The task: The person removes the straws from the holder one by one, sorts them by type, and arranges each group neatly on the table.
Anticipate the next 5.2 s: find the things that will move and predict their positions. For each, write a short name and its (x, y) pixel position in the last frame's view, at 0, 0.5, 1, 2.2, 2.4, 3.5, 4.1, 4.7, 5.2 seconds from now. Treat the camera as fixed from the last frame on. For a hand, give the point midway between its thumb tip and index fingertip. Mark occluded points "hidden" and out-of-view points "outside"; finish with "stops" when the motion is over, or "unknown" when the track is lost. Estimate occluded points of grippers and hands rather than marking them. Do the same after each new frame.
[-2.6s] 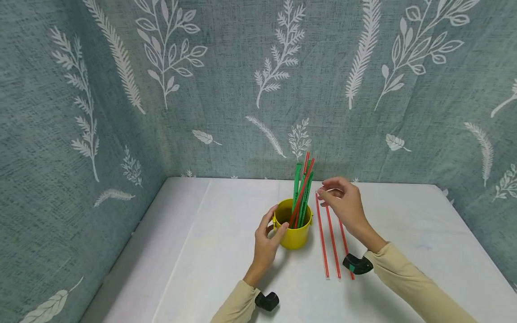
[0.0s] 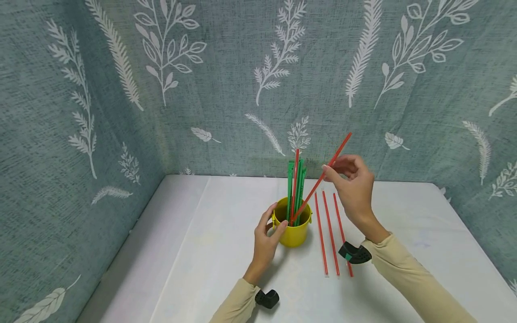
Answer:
red wrapped straw: (321, 179) (345, 165) (357, 169) (360, 199) (361, 208) (363, 227) (359, 230) (357, 233) (355, 235)
right hand: (321, 164) (345, 153) (354, 156) (351, 176) (348, 182) (346, 199) (344, 204) (342, 208) (339, 210)

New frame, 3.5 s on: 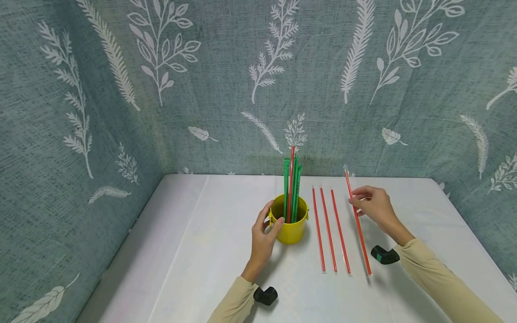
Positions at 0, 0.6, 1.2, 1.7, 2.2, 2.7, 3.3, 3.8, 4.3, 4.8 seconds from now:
red wrapped straw: (359, 223) (356, 227) (353, 230) stops
right hand: (343, 196) (341, 200) (339, 205) (336, 207) (336, 209) (338, 208) (340, 199) (333, 181) (322, 167) (308, 160)

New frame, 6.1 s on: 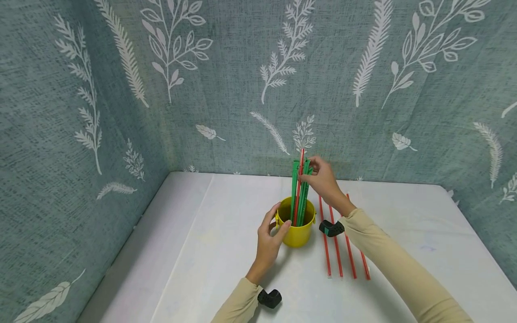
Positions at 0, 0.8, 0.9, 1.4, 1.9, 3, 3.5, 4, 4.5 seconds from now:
red wrapped straw: (299, 187) (303, 177) (304, 175) (307, 165) (314, 161) (352, 166) (365, 179) (371, 191) (375, 204)
right hand: (293, 169) (300, 153) (300, 151) (305, 144) (312, 139) (351, 141) (361, 151) (364, 161) (365, 172)

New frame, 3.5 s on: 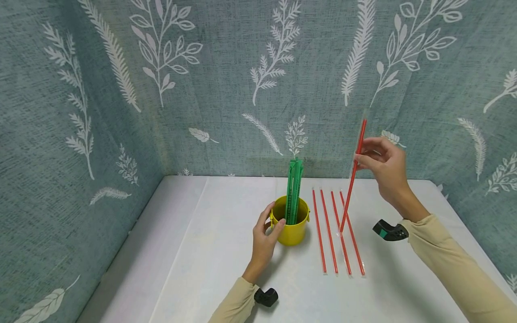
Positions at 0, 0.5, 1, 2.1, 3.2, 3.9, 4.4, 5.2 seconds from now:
red wrapped straw: (353, 175) (360, 187) (364, 200) (368, 220) (364, 233) stops
right hand: (349, 149) (353, 158) (354, 170) (355, 187) (347, 206) (347, 197) (336, 190) (319, 184)

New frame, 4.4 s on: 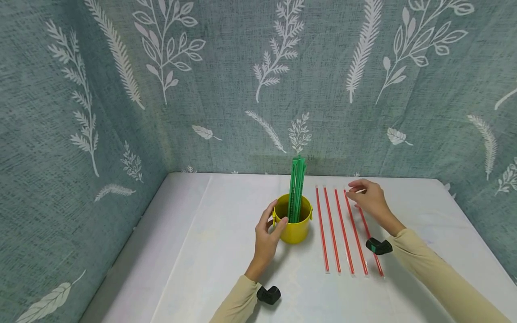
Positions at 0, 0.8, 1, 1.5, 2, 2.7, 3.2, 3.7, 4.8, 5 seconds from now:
green wrapped straw: hidden hidden hidden hidden (300, 192) (304, 193) (311, 185) (325, 177) (363, 179) (366, 183)
right hand: (340, 189) (323, 183) (317, 182) (302, 183) (293, 182) (300, 179) (312, 167) (328, 159) (363, 160) (366, 163)

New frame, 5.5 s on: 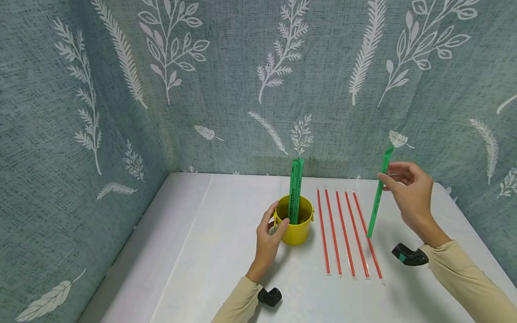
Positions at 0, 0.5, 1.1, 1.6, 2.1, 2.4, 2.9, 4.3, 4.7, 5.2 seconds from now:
green wrapped straw: (379, 192) (383, 200) (383, 212) (379, 221) (375, 223) (373, 225) (371, 228) stops
right hand: (375, 170) (376, 175) (369, 185) (364, 192) (362, 196) (360, 200) (357, 205) (348, 192) (339, 188) (327, 184)

